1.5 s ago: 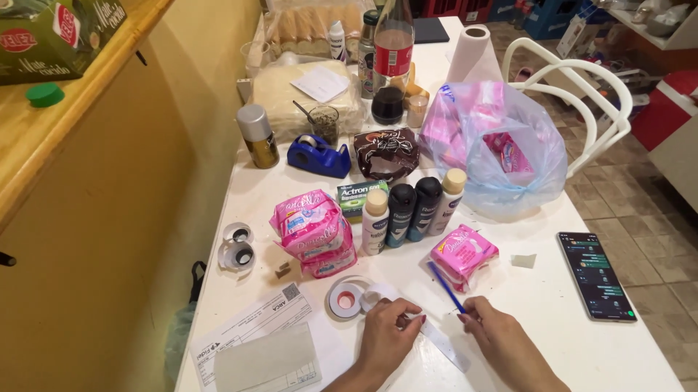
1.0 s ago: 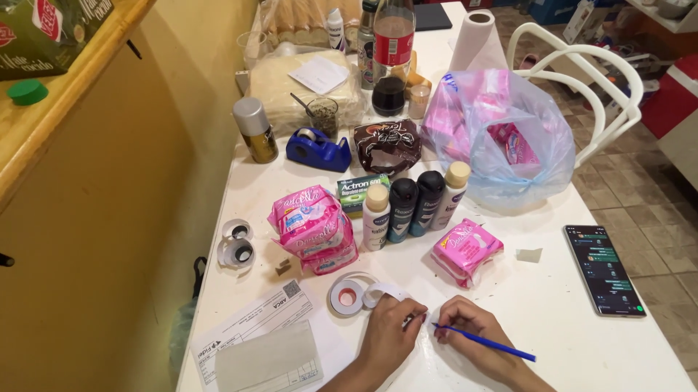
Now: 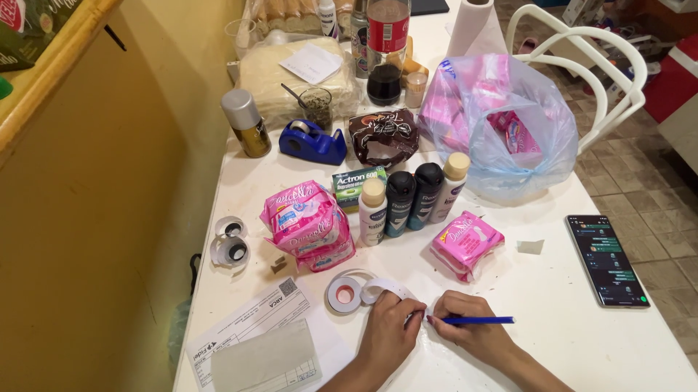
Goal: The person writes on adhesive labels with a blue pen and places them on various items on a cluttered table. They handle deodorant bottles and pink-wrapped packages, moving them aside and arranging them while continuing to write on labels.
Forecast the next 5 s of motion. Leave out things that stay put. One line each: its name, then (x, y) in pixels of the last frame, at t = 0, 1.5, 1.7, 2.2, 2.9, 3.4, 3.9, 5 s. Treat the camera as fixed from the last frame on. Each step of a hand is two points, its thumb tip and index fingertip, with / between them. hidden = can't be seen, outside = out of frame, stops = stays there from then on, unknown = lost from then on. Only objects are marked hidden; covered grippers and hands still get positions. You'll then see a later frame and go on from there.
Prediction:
blue pen: (472, 320) (474, 320) (472, 319) (474, 319) (478, 305) (439, 298) (438, 309) (438, 309)
left hand: (418, 314)/(424, 306) (419, 314)/(423, 306) (419, 313)/(423, 306) (420, 313)/(424, 305) (420, 311)/(426, 306) (423, 307)/(420, 288) (427, 312)/(422, 285) (426, 312)/(426, 293)
right hand: (431, 319)/(442, 326) (435, 317)/(446, 325) (434, 316)/(445, 326) (436, 315)/(446, 325) (448, 302)/(462, 317) (436, 329)/(439, 314) (438, 329)/(438, 326) (452, 247)/(449, 234)

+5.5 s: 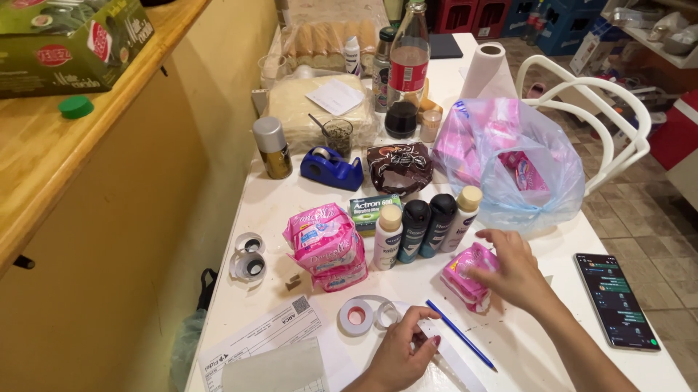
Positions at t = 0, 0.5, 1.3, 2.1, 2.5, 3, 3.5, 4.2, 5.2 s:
small pink pad pack: (471, 273) (497, 257) (496, 247) stops
pink and white Doncella pad pack: (525, 172) (525, 172) (525, 172) (544, 163) (527, 163) (574, 146) (585, 226) (491, 351) (499, 305)
right hand: (464, 269)/(474, 236) (486, 270)/(504, 235) (535, 190)/(525, 184) (541, 162)/(558, 167) (511, 174)/(557, 152) (564, 158)/(614, 149) (609, 221)/(594, 208) (522, 292)/(473, 290) (538, 306)/(542, 296)

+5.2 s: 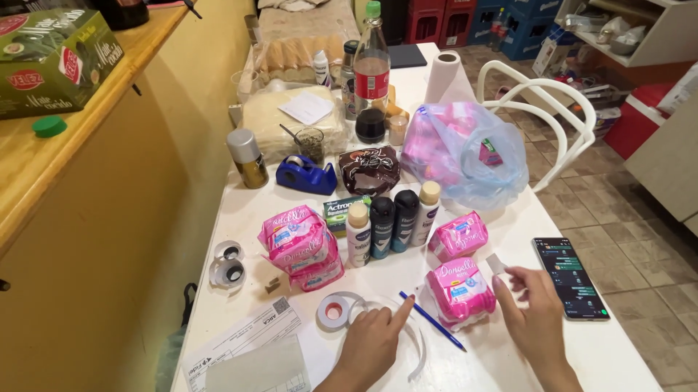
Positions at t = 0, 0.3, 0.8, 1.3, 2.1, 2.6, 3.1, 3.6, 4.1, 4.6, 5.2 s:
blue pen: (433, 321) (433, 321) (419, 314) (445, 357) (437, 342) (433, 330) (435, 331) (437, 333) (440, 337) (439, 339) (445, 333)
left hand: (385, 329)/(411, 298) (392, 329)/(405, 311) (407, 321)/(402, 308) (402, 318)/(401, 315) (402, 326)/(398, 319) stops
right hand: (494, 285)/(498, 277) (441, 349)/(454, 338) (440, 346)/(446, 340) (422, 346)/(432, 353) (406, 348)/(405, 347) (413, 340)/(411, 335) (414, 340)/(421, 345) (415, 342)/(420, 346) (416, 343)/(422, 346) (412, 337)/(408, 332) (413, 336)/(421, 340)

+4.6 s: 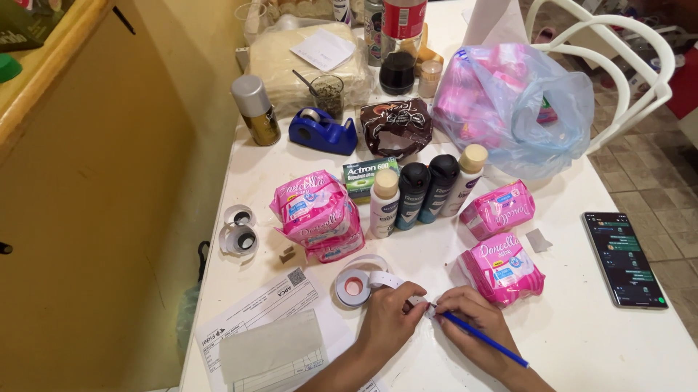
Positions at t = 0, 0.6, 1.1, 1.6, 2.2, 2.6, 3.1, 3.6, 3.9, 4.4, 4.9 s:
blue pen: (482, 336) (482, 327) (470, 330) (469, 329) (471, 330) (470, 330) (478, 333) (446, 302) (472, 305) stops
left hand: (425, 304)/(423, 296) (426, 303)/(424, 296) (425, 304)/(424, 296) (426, 304)/(424, 296) (425, 303)/(423, 296) (426, 304)/(424, 296) (426, 303)/(424, 295) (426, 299)/(430, 283) (438, 313)/(434, 279) stops
right hand: (440, 318)/(436, 313) (440, 316)/(449, 321) (438, 318)/(449, 324) (438, 319)/(448, 325) (440, 318)/(450, 324) (441, 317)/(450, 323) (442, 314)/(450, 321) (447, 321)/(448, 303) (443, 325)/(441, 308) (443, 327)/(441, 319) (464, 315)/(458, 298)

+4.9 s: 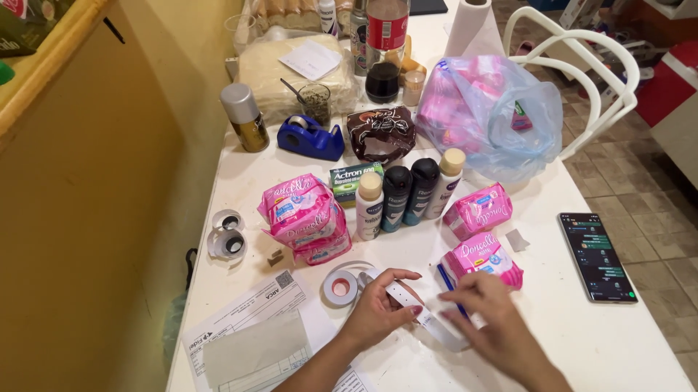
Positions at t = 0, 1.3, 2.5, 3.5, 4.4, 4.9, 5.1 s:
pink and white Doncella pad pack: (482, 262) (477, 271) (478, 266) (502, 253) stops
small pink pad pack: hidden hidden hidden hidden hidden (458, 251) (421, 254)
left hand: (422, 310)/(419, 279) (425, 314)/(422, 287) (425, 313)/(423, 288) (426, 312)/(426, 291) (426, 314)/(426, 299) (425, 317)/(427, 302) (426, 326)/(426, 318)
right hand: (447, 312)/(442, 296) (473, 259)/(478, 242) (457, 285)/(493, 243) (515, 132)/(508, 136) (489, 134)/(498, 137) (483, 264)/(488, 219) (441, 253)/(429, 235)

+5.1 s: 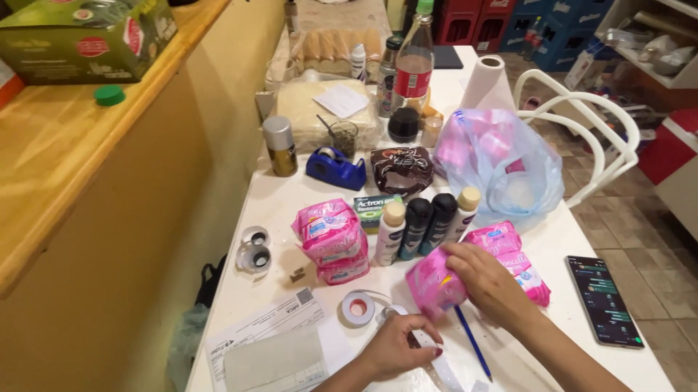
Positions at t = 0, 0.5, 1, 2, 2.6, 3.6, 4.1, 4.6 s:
blue pen: (472, 341) (472, 341) (472, 341) (472, 341) (459, 315) (494, 348) (475, 343) (472, 343)
small pink pad pack: (436, 282) (420, 286) (414, 276) (431, 282) (415, 275) stops
left hand: (439, 351)/(439, 343) (441, 351)/(442, 343) (439, 358)/(442, 350) (440, 359)/(444, 353) (433, 343)/(436, 337) (427, 333)/(429, 325) (426, 330)/(427, 312) (425, 331)/(427, 317)
right hand: (456, 282)/(445, 264) (448, 305)/(439, 288) (431, 298)/(433, 289) (431, 305)/(424, 259) (462, 341)/(477, 336) (443, 347)/(447, 346) (434, 343)/(442, 350) (432, 345)/(441, 351)

